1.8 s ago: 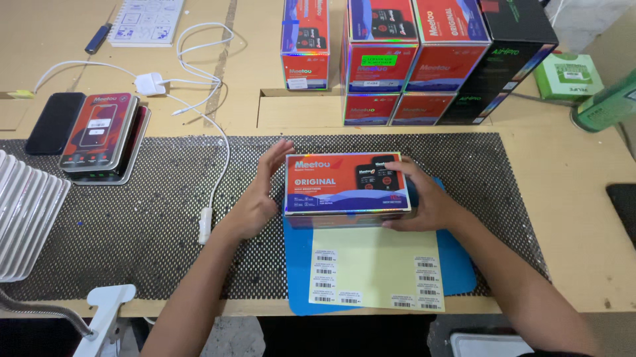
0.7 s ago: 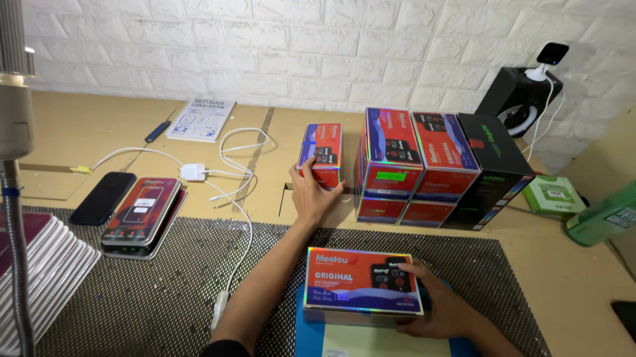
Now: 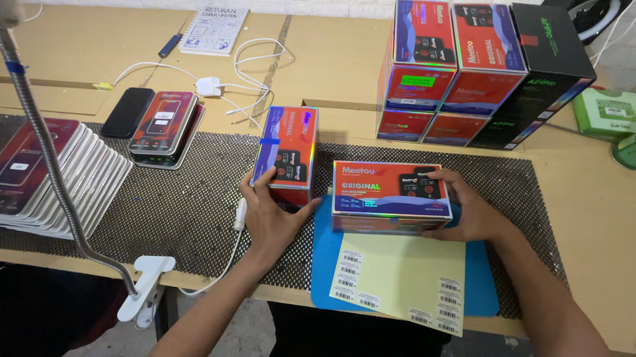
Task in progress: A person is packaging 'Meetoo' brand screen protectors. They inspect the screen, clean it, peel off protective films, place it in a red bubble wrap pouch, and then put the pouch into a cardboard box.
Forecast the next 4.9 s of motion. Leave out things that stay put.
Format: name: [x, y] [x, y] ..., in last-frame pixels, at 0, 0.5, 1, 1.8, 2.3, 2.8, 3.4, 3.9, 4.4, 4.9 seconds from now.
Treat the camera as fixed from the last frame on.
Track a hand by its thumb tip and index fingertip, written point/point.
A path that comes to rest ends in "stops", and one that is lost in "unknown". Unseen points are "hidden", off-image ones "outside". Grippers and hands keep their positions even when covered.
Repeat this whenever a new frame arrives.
red and blue Meetoo box: [390, 196] [388, 178] [367, 133] [363, 86] [368, 89] stops
red and blue Meetoo box with blue tape: [287, 154] [287, 156] [287, 156] [287, 156] [287, 156] [287, 156] [339, 158] [400, 173] [385, 174] [397, 184]
left hand: [318, 209]/[274, 176] [358, 252]/[326, 217] [381, 170]/[340, 155] [339, 103]/[332, 97] [378, 130]/[337, 116] [326, 209]/[257, 170] [375, 223]/[312, 180] [423, 269]/[402, 219] [415, 213]/[443, 208] [412, 219]/[402, 190]
right hand: [428, 245]/[431, 183] [406, 245]/[431, 186] [376, 198]/[392, 165] [364, 138]/[365, 112] [377, 171]/[383, 160] [400, 224]/[398, 207] [378, 271]/[386, 186] [456, 232]/[438, 202] [450, 190]/[434, 162] [449, 192]/[432, 167]

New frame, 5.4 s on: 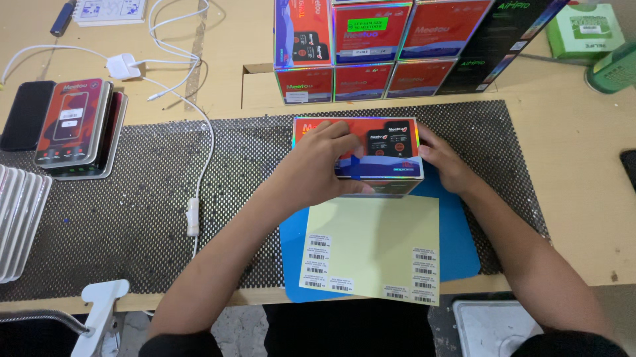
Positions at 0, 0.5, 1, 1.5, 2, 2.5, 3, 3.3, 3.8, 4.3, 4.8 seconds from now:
left hand: [370, 199]/[362, 162] [367, 198]/[353, 160] [368, 195]/[353, 164] [369, 194]/[353, 162] [369, 195]/[352, 170] [367, 196]/[354, 164] [368, 194]/[354, 163] [369, 198]/[357, 159] [367, 196]/[358, 164] [357, 166]/[360, 163] [342, 171]/[349, 161]
right hand: [420, 156]/[400, 127] [420, 158]/[399, 126] [422, 157]/[402, 128] [421, 156]/[399, 125] [420, 155]/[397, 125] [418, 158]/[397, 125] [416, 158]/[395, 125] [416, 157]/[396, 125] [420, 158]/[396, 128] [417, 159]/[396, 127] [417, 157]/[414, 117]

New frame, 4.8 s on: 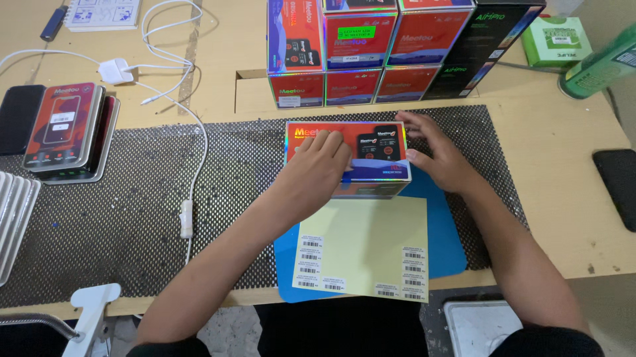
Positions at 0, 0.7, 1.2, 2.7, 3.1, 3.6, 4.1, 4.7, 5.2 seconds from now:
red and blue Meetoo box with blue tape: [347, 158] [334, 170] [333, 172] [333, 168] stops
left hand: [334, 172]/[341, 162] [351, 214]/[337, 213] [344, 226]/[341, 227] [344, 217]/[331, 213] [341, 217]/[331, 214] [341, 217]/[334, 209] [338, 213]/[334, 208] [332, 217]/[332, 209] [330, 191]/[324, 153]
right hand: [405, 158]/[402, 120] [390, 168]/[358, 146] [348, 202]/[353, 158] [371, 80]/[399, 73] [356, 161]/[372, 161] [354, 218]/[344, 209] [346, 227]/[339, 198] [341, 215]/[347, 204] [367, 175]/[362, 133]

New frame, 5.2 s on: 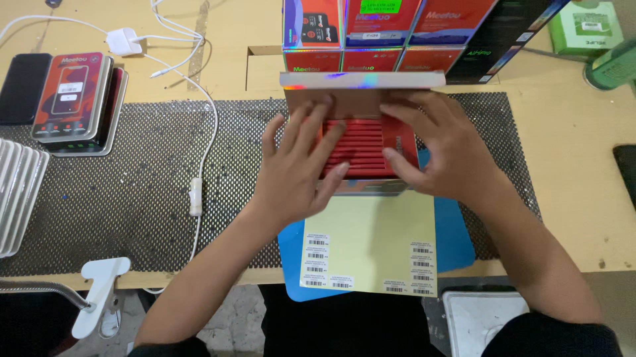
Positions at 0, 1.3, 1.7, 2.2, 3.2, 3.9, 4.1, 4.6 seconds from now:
red and blue Meetoo box with blue tape: [356, 151] [347, 152] [349, 155] [349, 157] [425, 109] [398, 121] [360, 102] [304, 142]
stack of red pouches: [358, 148] [358, 148] [358, 148] [358, 148] hidden hidden [434, 131] [404, 119]
left hand: [347, 172]/[342, 132] [279, 173]/[294, 116] [293, 172]/[297, 127] [246, 101]/[278, 95] [392, 239]/[376, 131] [396, 217]/[361, 158] [344, 204]/[294, 140] [240, 197]/[268, 178]
right hand: [385, 157]/[383, 114] [420, 173]/[393, 103] [402, 158]/[397, 130] [345, 212]/[336, 118] [458, 146]/[417, 114] [455, 147]/[403, 118] [446, 142]/[396, 112] [458, 123]/[418, 98]

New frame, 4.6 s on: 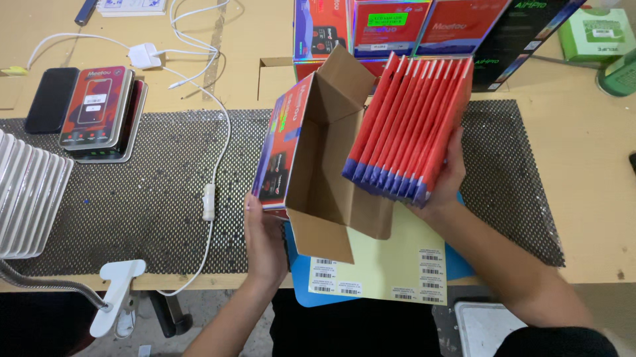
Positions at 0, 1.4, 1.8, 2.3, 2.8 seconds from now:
red and blue Meetoo box with blue tape: [313, 151] [236, 102] [235, 82] [240, 87] [240, 87]
stack of red pouches: [409, 129] [508, 84] [464, 104] [416, 126] [393, 146]
left hand: [251, 203]/[279, 185] [277, 153]/[295, 145] [264, 117]/[285, 102] [364, 162]/[350, 106] [385, 207]/[341, 125]
right hand: [465, 131]/[425, 108] [555, 121]/[523, 65] [515, 123]/[471, 82] [450, 128]/[415, 113] [368, 209]/[349, 195]

